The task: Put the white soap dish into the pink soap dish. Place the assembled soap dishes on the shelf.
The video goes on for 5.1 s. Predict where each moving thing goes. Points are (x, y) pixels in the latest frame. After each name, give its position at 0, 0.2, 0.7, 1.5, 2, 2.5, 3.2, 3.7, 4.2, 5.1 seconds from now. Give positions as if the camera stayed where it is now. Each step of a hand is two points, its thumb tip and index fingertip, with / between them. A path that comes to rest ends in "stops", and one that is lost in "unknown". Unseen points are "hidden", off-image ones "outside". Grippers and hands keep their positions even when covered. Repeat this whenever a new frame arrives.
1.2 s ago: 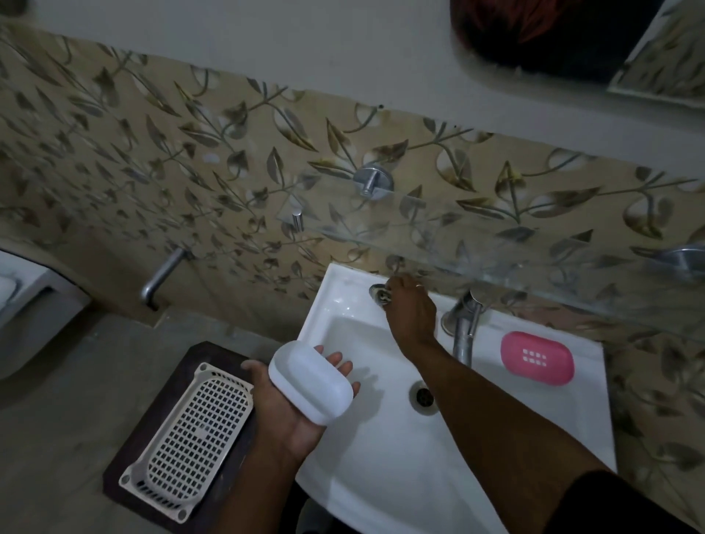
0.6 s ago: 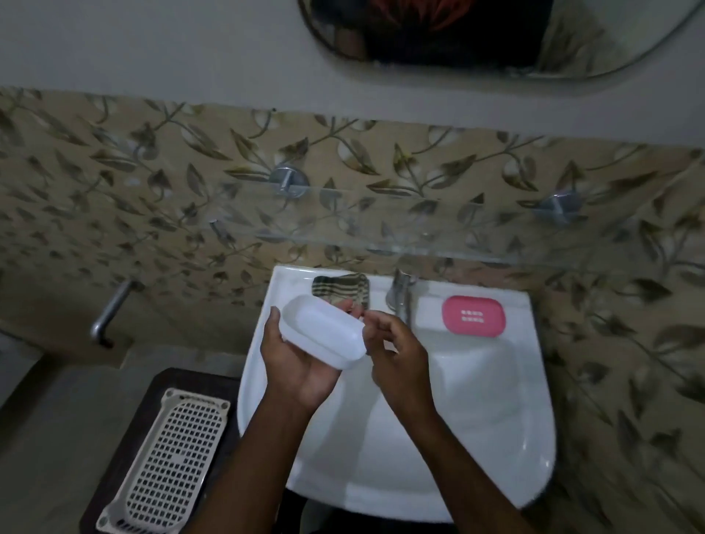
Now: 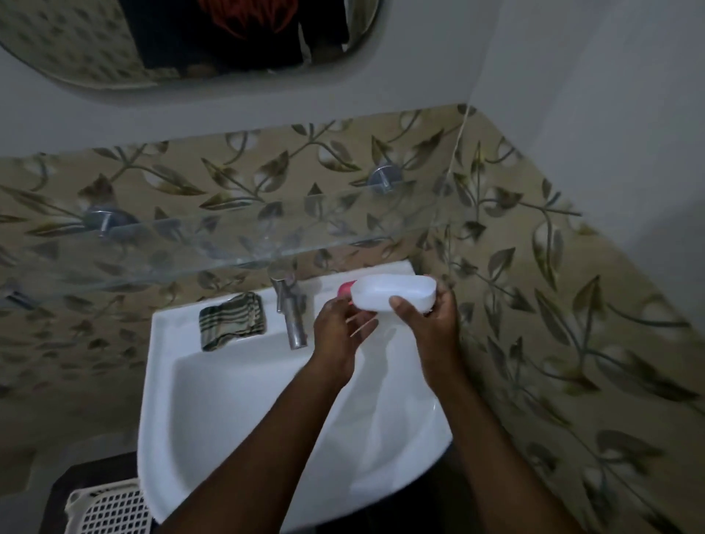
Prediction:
white soap dish: (393, 293) (415, 294) (388, 300) (320, 359) (198, 344) (178, 350) (183, 360) (220, 269) (269, 201) (270, 208)
pink soap dish: (346, 290) (368, 294) (366, 293) (247, 328) (170, 359) (164, 375) (188, 388) (218, 303) (271, 236) (273, 238)
left hand: (352, 299)/(359, 294) (346, 300)/(347, 292) (339, 298)/(347, 300) (234, 321)/(210, 291) (99, 349)/(168, 309) (78, 340)/(157, 302) (106, 339)/(184, 305) (170, 284)/(166, 271) (254, 245)/(229, 210) (179, 257)/(172, 271)
right hand: (389, 301)/(421, 276) (405, 290)/(428, 273) (378, 282)/(386, 284) (301, 321)/(300, 325) (135, 352)/(189, 256) (98, 347)/(152, 274) (108, 331)/(171, 269) (240, 305)/(277, 244) (288, 234)/(297, 175) (294, 211)/(310, 173)

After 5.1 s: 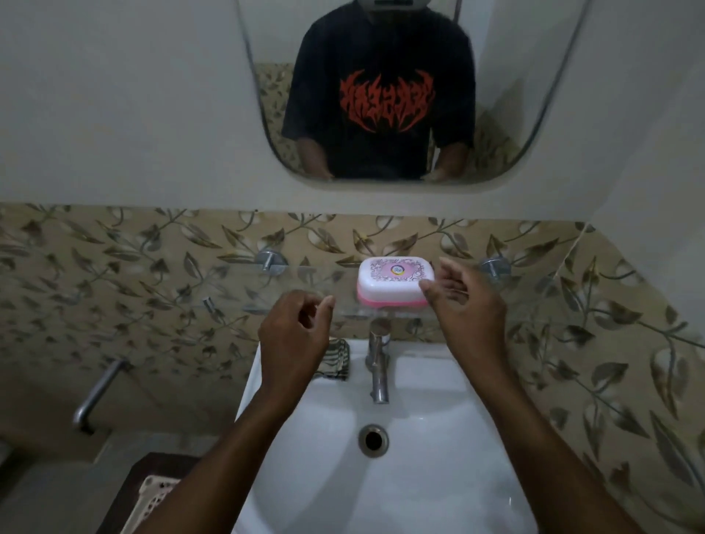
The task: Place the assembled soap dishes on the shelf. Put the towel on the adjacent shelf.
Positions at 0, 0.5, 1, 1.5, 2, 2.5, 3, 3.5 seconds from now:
green checked towel: (331, 359) (331, 359) (325, 361) (250, 390) (109, 498) outside outside outside
left hand: (331, 301)/(323, 310) (279, 378)/(289, 384) (307, 356)/(308, 366) (220, 396)/(213, 389) (86, 500)/(90, 511) outside outside outside
right hand: (423, 285)/(442, 258) (325, 375)/(327, 371) (330, 357)/(344, 364) (254, 380)/(250, 372) outside/(101, 503) (111, 491)/(107, 507) (157, 504)/(158, 495) (168, 493)/(170, 493)

